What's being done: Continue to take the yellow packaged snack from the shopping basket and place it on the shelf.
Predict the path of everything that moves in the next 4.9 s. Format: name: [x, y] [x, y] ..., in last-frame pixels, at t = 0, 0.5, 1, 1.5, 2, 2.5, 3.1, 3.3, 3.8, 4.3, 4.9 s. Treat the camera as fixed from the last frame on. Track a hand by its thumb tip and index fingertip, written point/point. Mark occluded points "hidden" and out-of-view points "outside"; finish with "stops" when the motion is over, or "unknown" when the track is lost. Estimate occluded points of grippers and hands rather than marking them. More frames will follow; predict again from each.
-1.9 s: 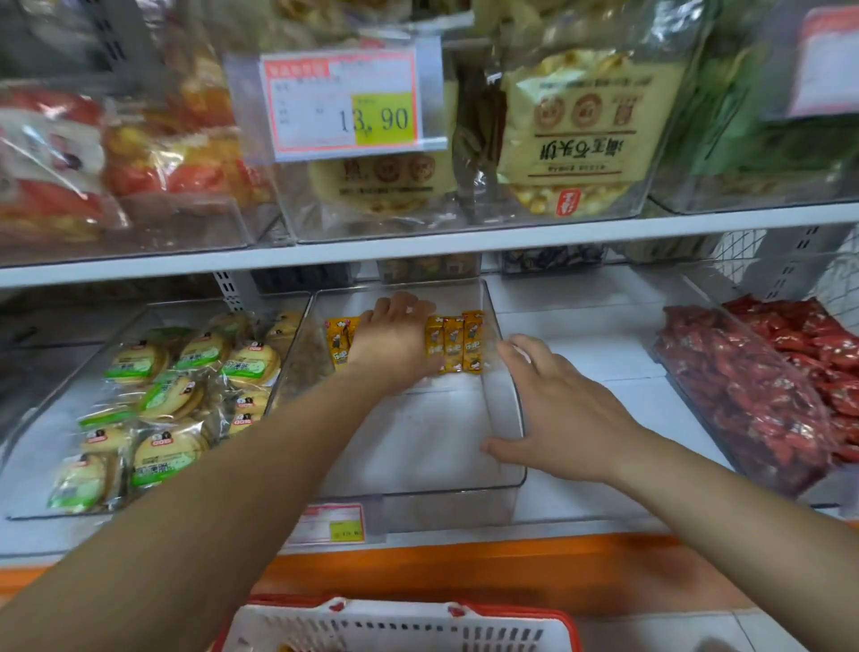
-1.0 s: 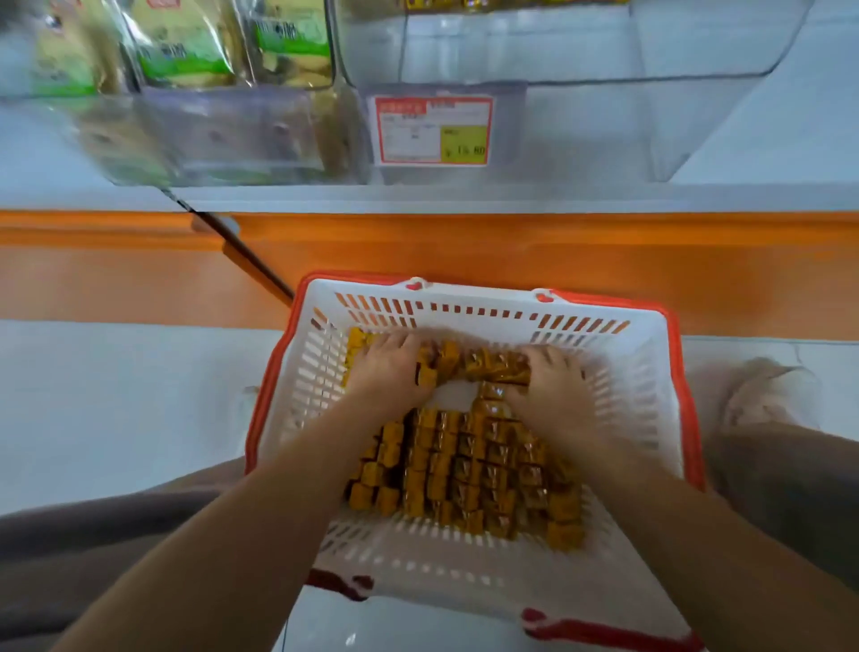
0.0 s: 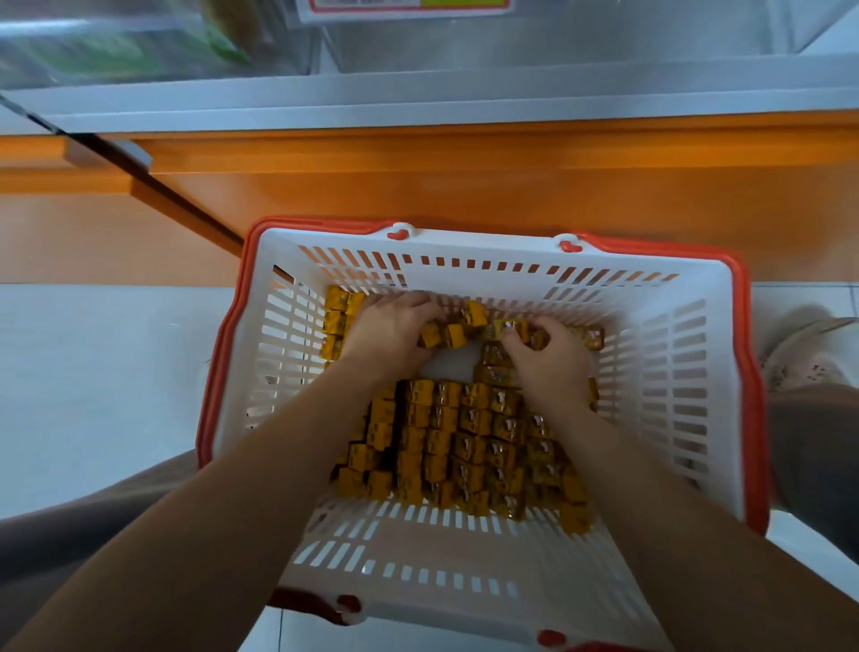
yellow snack packet: [521, 332] [515, 350] outside hidden [858, 201] hidden outside outside outside outside outside
yellow snack packet: [446, 333] [429, 347] hidden hidden hidden hidden hidden hidden hidden hidden hidden
yellow snack packet: hidden hidden hidden [471, 558] [334, 536] hidden hidden outside outside hidden hidden
right hand: [507, 325]/[518, 321] [473, 368]/[503, 302] unknown

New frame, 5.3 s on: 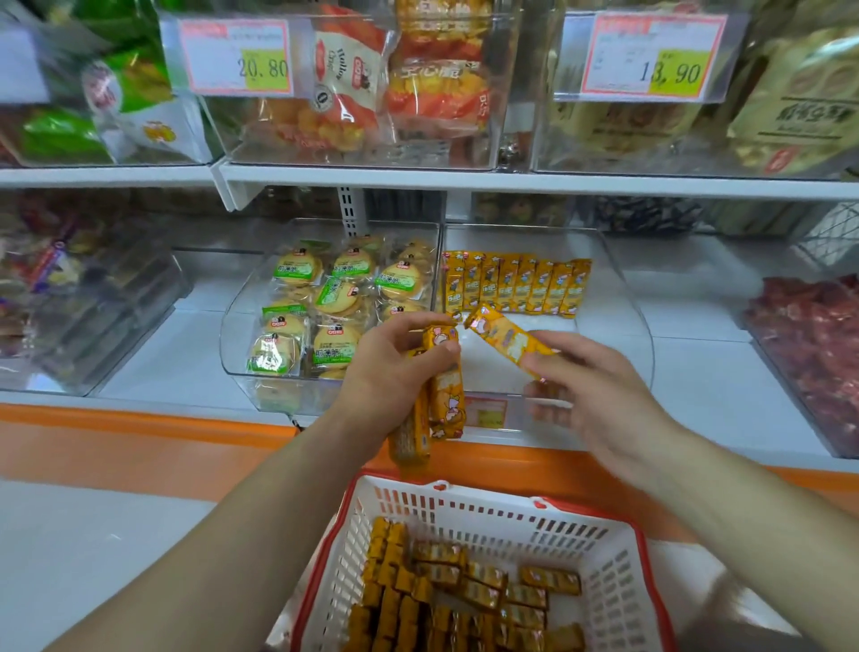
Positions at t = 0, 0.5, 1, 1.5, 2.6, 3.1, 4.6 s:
yellow snack packet: [509, 339] [496, 289] [475, 299] stops
yellow snack packet: [446, 383] [422, 366] [416, 362] [448, 366] [522, 310] [494, 299] [489, 295]
yellow snack packet: [411, 428] [378, 409] [373, 405] [403, 412] [410, 410] [401, 389] [511, 367]
left hand: [456, 344]/[454, 317] [422, 328]/[417, 300] [412, 325]/[405, 299] [447, 320]/[438, 298] [435, 354]/[438, 322] [419, 351]/[410, 328] [483, 339]/[478, 360]
right hand: [519, 360]/[520, 338] [499, 283]/[501, 259] [478, 292]/[483, 273] [476, 365]/[473, 352] [521, 306]/[528, 272] [498, 291]/[502, 266] [522, 358]/[522, 338]

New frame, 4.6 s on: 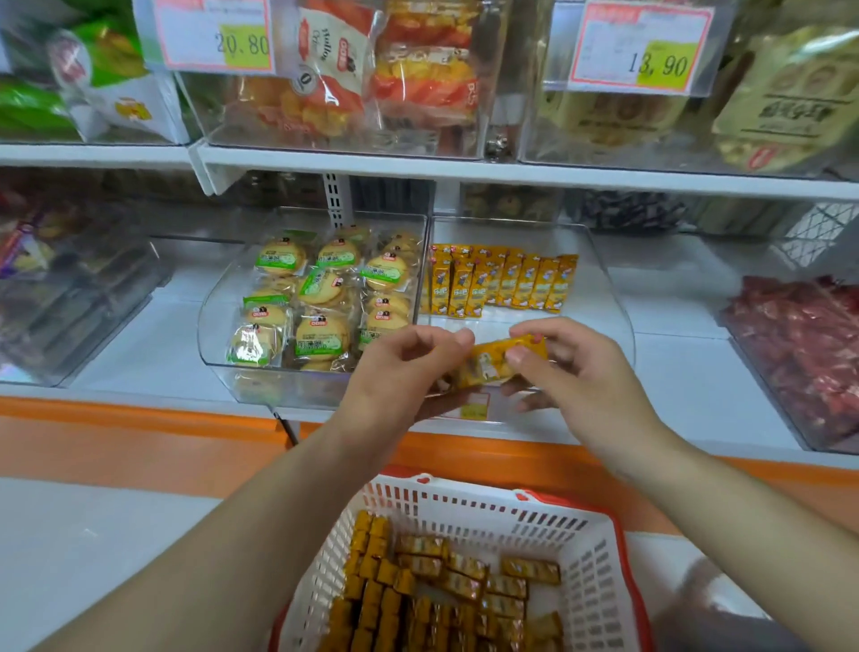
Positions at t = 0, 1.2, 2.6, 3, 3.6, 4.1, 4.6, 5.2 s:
yellow snack packet: [498, 362] [501, 288] [493, 291] stops
yellow snack packet: hidden hidden hidden [511, 570] [512, 575] [506, 581] [512, 590] [550, 585]
yellow snack packet: hidden hidden hidden hidden hidden [460, 577] [472, 568] [487, 576]
yellow snack packet: hidden hidden hidden hidden hidden [446, 563] [459, 542] [469, 504]
left hand: [470, 333]/[464, 354] [445, 377]/[412, 343] [460, 591]/[446, 563] [439, 581]/[432, 537] [430, 585]/[425, 537] [453, 591]/[441, 538] [489, 571]/[444, 533] [531, 533]/[486, 519]
right hand: [509, 353]/[509, 332] [505, 283]/[506, 254] [513, 570]/[508, 568] [503, 604]/[516, 566] [492, 596]/[502, 590] [479, 592]/[484, 591] [481, 597]/[486, 581] [502, 581]/[495, 537]

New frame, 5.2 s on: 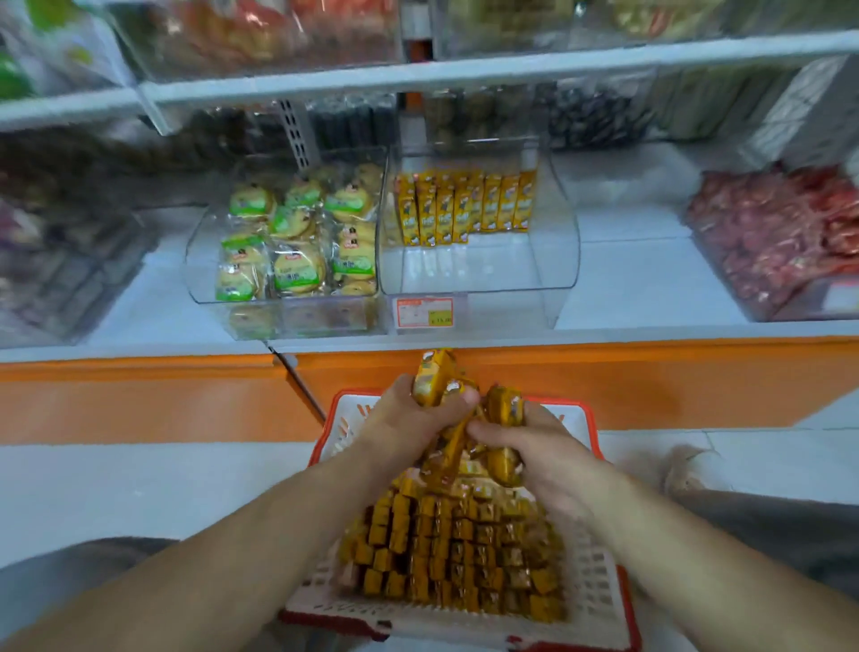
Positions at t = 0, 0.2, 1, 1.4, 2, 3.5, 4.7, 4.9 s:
yellow snack packet: [505, 433] [543, 396] [511, 332] [514, 334] [507, 235] [474, 201] stops
yellow snack packet: [451, 433] [457, 399] [458, 318] [444, 304] [416, 247] [420, 251] [462, 252] [493, 224]
yellow snack packet: [432, 379] [424, 334] [418, 309] [404, 291] [382, 223] [384, 234] [370, 232] [361, 226]
left hand: [481, 390]/[452, 394] [485, 345]/[456, 338] [460, 313]/[468, 314] [454, 299]/[460, 304] [428, 247]/[407, 242] [427, 243]/[417, 244] [406, 244]/[399, 235] [397, 241]/[388, 232]
right hand: [462, 433]/[462, 409] [473, 399]/[476, 370] [473, 313]/[466, 306] [491, 296]/[470, 307] [502, 194]/[505, 195] [436, 215]/[428, 203] [456, 245]/[462, 209] [492, 235]/[497, 190]

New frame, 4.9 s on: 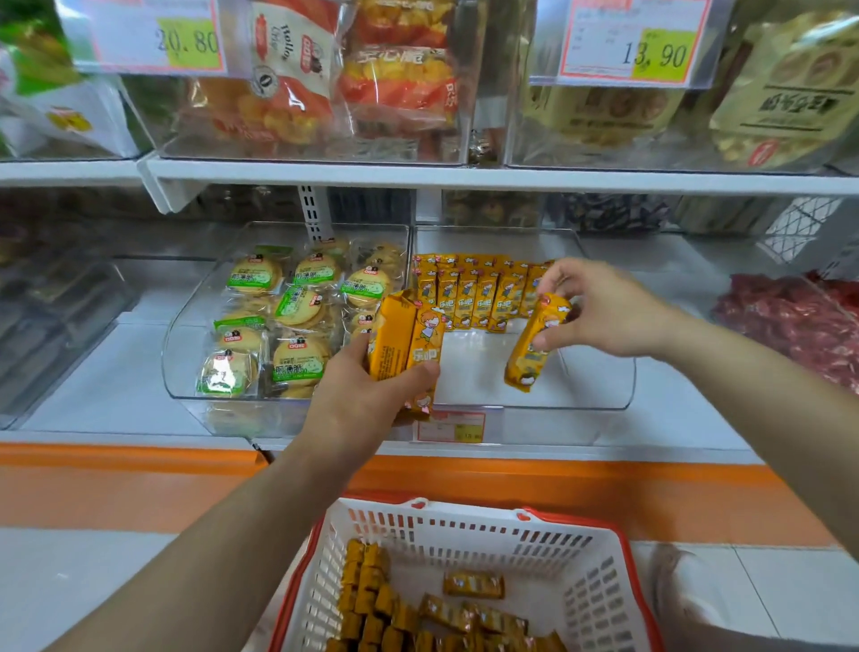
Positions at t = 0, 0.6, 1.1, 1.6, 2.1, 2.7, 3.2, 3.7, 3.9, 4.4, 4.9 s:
yellow snack packet: [537, 341] [521, 300] stops
yellow snack packet: [424, 360] [426, 352] [438, 369] [499, 412] [538, 365] [550, 290] [538, 301] stops
yellow snack packet: [392, 339] [394, 339] [408, 352] [449, 375] [438, 370] [433, 356] [433, 356] [466, 375] [493, 385] [511, 412] [624, 308]
left hand: [433, 361]/[421, 346] [432, 356]/[416, 339] [447, 374]/[431, 361] [513, 412]/[484, 391] [484, 397]/[458, 394] [455, 382]/[441, 347] [454, 379]/[439, 350] [493, 409]/[474, 369] [520, 420]/[493, 368] [526, 407]/[517, 379] [545, 310]/[535, 308]
right hand: [534, 353]/[542, 303] [522, 297]/[519, 272] [517, 320]/[520, 292] [519, 376]/[507, 351] [572, 355]/[564, 319] [553, 282]/[550, 263] [541, 290]/[537, 273] [512, 351]/[501, 317] [509, 368]/[502, 355] [545, 361]/[524, 328] [646, 300]/[656, 271]

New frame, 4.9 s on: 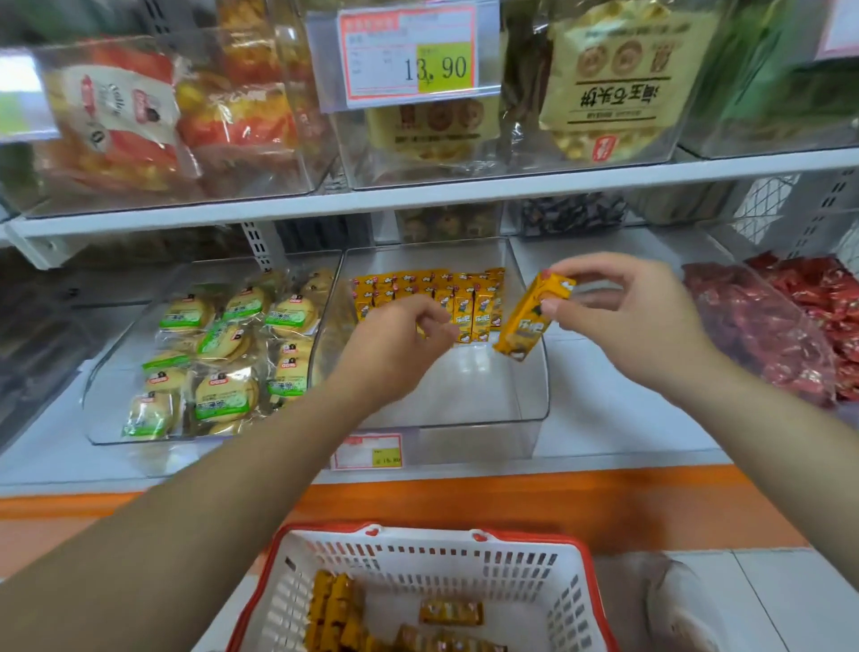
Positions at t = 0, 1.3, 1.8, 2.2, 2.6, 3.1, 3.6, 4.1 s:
yellow snack packet: [533, 315] [496, 312] [496, 312] [496, 312] [496, 312] [496, 312] hidden hidden
yellow snack packet: [451, 612] [451, 612] [451, 612] [451, 612] [451, 612] [451, 612] [440, 628] [454, 628]
left hand: [454, 324]/[447, 322] [472, 307]/[461, 279] [494, 326]/[495, 264] [498, 308]/[497, 264] [425, 519]/[424, 501] [396, 637]/[386, 607] outside/[420, 623] outside/[428, 622]
right hand: [541, 306]/[544, 276] [495, 279]/[494, 252] [501, 340]/[507, 276] [501, 346]/[514, 300] [415, 502]/[424, 456] [450, 628]/[461, 618] outside/[461, 628] [451, 634]/[467, 631]

